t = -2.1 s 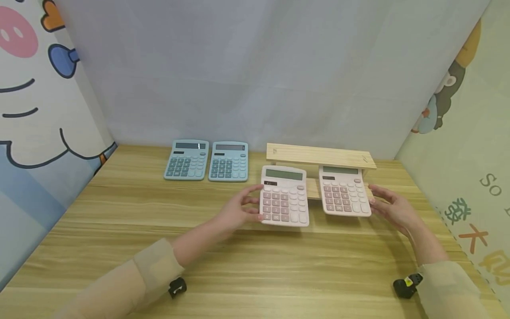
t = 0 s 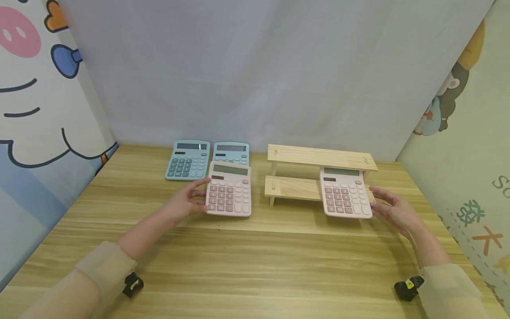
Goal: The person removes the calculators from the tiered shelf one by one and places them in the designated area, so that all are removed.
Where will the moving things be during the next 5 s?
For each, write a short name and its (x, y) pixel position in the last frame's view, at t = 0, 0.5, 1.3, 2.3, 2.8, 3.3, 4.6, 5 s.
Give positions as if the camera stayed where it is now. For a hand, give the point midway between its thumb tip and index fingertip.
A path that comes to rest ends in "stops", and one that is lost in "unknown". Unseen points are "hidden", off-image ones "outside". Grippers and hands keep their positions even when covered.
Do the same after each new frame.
left hand: (209, 192) (209, 192) (210, 194) (210, 191) (221, 191) (241, 187) (298, 186) (309, 190)

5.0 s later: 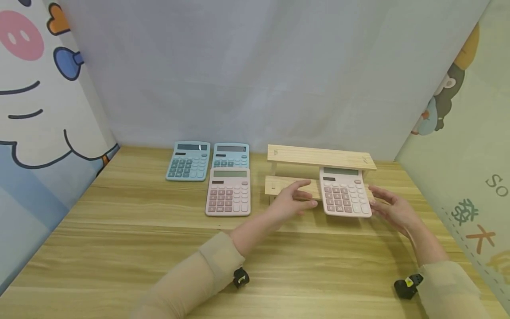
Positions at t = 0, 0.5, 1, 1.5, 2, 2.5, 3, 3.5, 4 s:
pink calculator: (345, 191) (345, 191) (345, 191) (345, 192) (342, 194) (341, 195) (340, 197) (334, 198) (323, 198)
left hand: (308, 189) (315, 195) (317, 195) (318, 197) (315, 200) (314, 199) (315, 200) (308, 202) (298, 201)

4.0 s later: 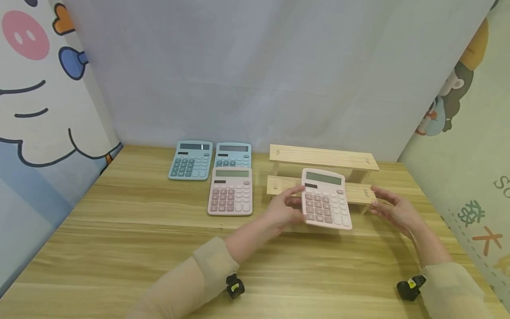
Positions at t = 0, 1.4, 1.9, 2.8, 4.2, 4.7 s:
pink calculator: (326, 198) (304, 191) (286, 179) (248, 170) (193, 176) (186, 181)
left hand: (300, 201) (275, 193) (257, 183) (220, 176) (173, 181) (167, 184)

